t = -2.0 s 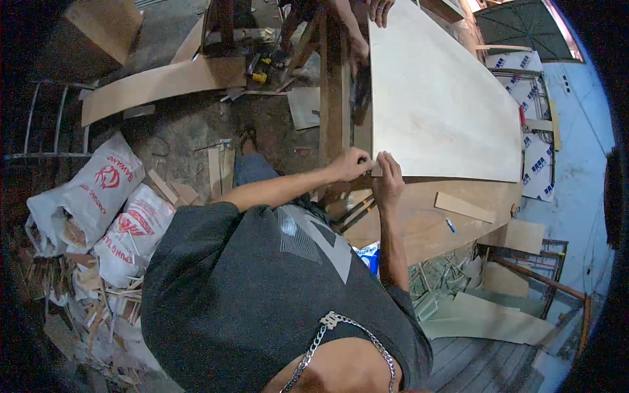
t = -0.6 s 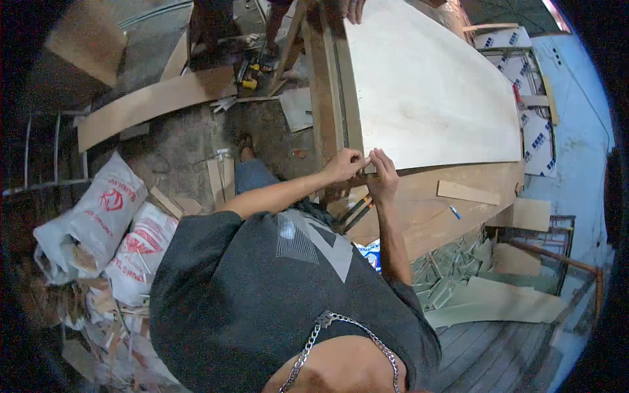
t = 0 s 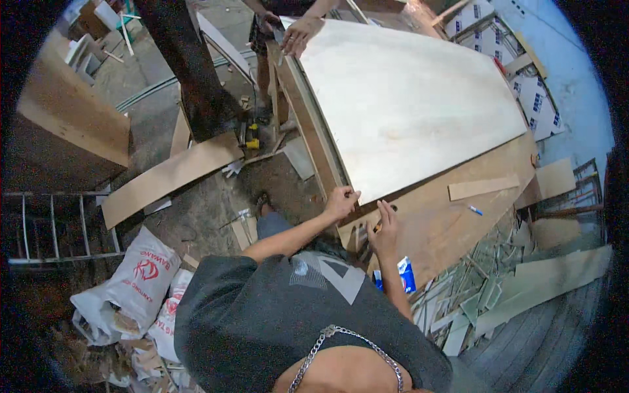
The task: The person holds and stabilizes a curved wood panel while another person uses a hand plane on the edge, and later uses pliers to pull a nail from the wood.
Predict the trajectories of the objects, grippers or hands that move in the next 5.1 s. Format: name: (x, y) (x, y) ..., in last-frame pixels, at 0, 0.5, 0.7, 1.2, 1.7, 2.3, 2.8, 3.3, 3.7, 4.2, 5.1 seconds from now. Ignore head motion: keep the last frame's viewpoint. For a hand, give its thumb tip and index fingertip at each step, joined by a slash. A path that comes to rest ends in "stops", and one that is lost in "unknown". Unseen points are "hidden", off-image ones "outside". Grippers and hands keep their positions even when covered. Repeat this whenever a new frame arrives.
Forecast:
black pincers with orange trim: (381, 222) (379, 228) (378, 227) (378, 232) (373, 215) (364, 148) (362, 146) (379, 151) (380, 165) (412, 190) (418, 245)
large white plywood panel: (408, 103) (405, 108) (400, 119) (399, 116) (402, 104) (402, 104) (402, 104) (402, 104) (399, 108) (393, 113) (386, 116)
left hand: (361, 192)/(355, 201) (359, 190)/(353, 198) (357, 190)/(351, 200) (353, 193)/(348, 200) (367, 208)/(364, 219) (356, 147)/(368, 163) (370, 154)/(379, 154) (328, 130)/(328, 136) (345, 121)/(334, 123) (337, 115)/(326, 119) (337, 125)/(334, 125)
right hand: (369, 221)/(380, 201) (372, 233)/(382, 226) (365, 239)/(376, 234) (377, 233)/(373, 232) (381, 227)/(379, 217) (381, 140)/(370, 140) (369, 158)/(373, 152) (386, 158)/(389, 159) (386, 176)/(388, 177) (411, 205)/(414, 199) (415, 260)/(406, 251)

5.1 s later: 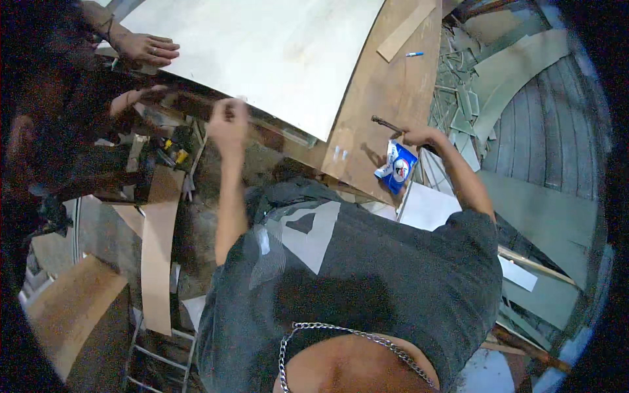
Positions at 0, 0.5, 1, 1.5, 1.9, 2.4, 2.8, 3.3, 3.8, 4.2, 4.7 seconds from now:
black pincers with orange trim: (399, 130) (374, 116) (287, 77) (283, 76) (310, 101) (359, 96) (388, 139) (346, 111) (345, 119) (348, 145) (376, 165)
large white plywood panel: (280, 39) (280, 39) (284, 17) (283, 15) (284, 20) (279, 35) (267, 50) (280, 48) (285, 46) (275, 52) (265, 49)
left hand: (247, 99)/(243, 100) (298, 123)/(300, 125) (237, 87)/(245, 96) (251, 86)/(250, 98) (251, 86)/(254, 96) (242, 85)/(245, 98) (275, 105)/(279, 118) (288, 108)/(294, 123) (294, 107)/(298, 124) (291, 107)/(295, 122) (300, 116)/(298, 126)
right hand: (406, 145)/(391, 140) (386, 131)/(365, 118) (291, 87)/(295, 81) (280, 89)/(284, 83) (310, 107)/(316, 107) (355, 115)/(358, 109) (393, 150)/(391, 144) (349, 124)/(350, 118) (344, 128)/(349, 128) (349, 155)/(350, 152) (370, 174)/(367, 168)

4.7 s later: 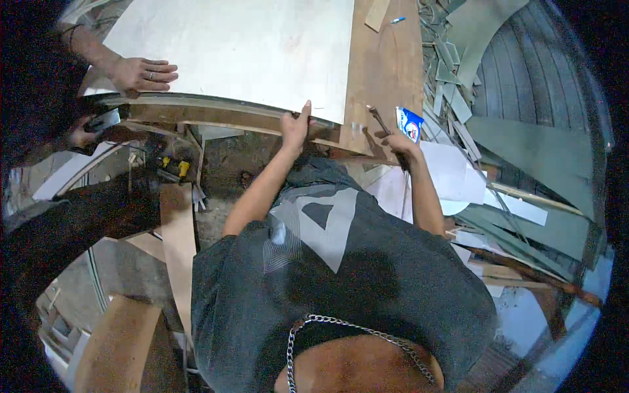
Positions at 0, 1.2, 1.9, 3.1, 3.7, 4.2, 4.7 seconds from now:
black pincers with orange trim: (386, 133) (236, 56) (291, 45) (388, 105) (283, 135) (207, 121) (207, 92)
large white plywood panel: (251, 41) outside outside outside stops
left hand: (309, 100)/(308, 110) (207, 92)/(222, 87) (211, 82)/(229, 88) (301, 82)/(286, 66) (196, 113)/(204, 108) (191, 112)/(205, 116) (207, 96)/(211, 91)
right hand: (383, 142)/(378, 137) (242, 63)/(246, 56) (296, 58)/(302, 58) (380, 106)/(373, 101) (279, 144)/(266, 147) (206, 124)/(208, 133) (201, 106)/(209, 111)

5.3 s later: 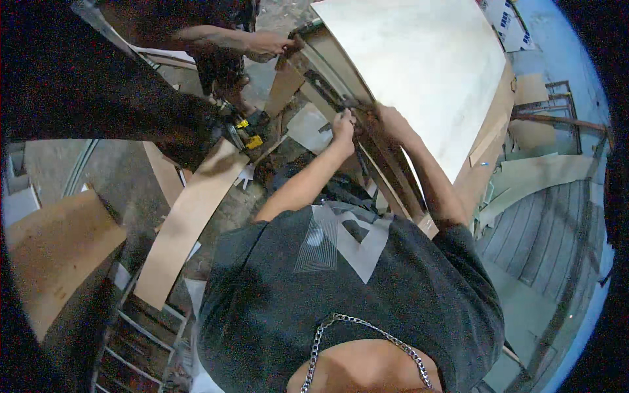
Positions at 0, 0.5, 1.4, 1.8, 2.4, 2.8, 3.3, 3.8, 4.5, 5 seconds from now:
black pincers with orange trim: (357, 128) (360, 91) (373, 87) (368, 87) (363, 77) (362, 71) (364, 69) (365, 66) (367, 76) (371, 83)
left hand: (348, 107)/(353, 111) (344, 82)/(358, 85) (346, 85)/(354, 85) (353, 83)/(364, 85) (353, 74)/(361, 74) (373, 76)/(371, 75) (373, 84)/(365, 72) (346, 60)/(360, 52) (350, 66)/(357, 66) (356, 72)/(366, 72)
right hand: (368, 118)/(373, 111) (355, 94)/(356, 102) (368, 81)/(371, 92) (365, 86)/(373, 81) (353, 62)/(356, 54) (347, 59)/(351, 51) (352, 64)/(358, 54) (358, 67)/(362, 59) (380, 86)/(367, 67) (376, 98)/(371, 78)

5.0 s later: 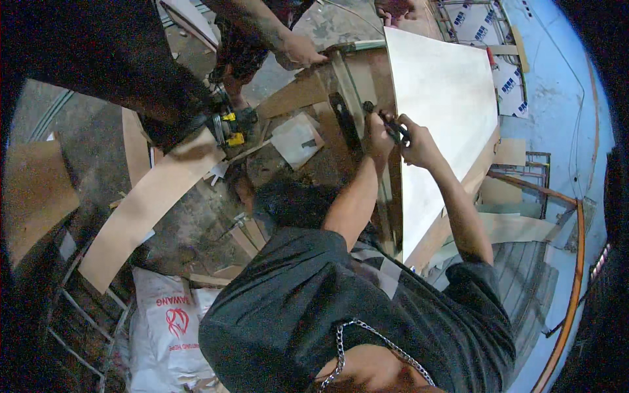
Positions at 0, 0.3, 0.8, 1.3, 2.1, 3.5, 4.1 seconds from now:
black pincers with orange trim: (389, 123) (390, 115) (392, 108) (393, 105) (391, 104) (390, 124) (389, 134)
left hand: (374, 106)/(384, 108) (371, 101)/(382, 101) (368, 94)/(383, 89) (374, 100)/(381, 95) (374, 92)/(382, 90) (378, 98)/(382, 108) (367, 105)/(379, 116)
right hand: (394, 140)/(395, 119) (402, 113)/(396, 108) (390, 101)/(400, 93) (392, 103)/(397, 96) (385, 99)/(398, 94) (399, 137)/(395, 122) (403, 152)/(402, 137)

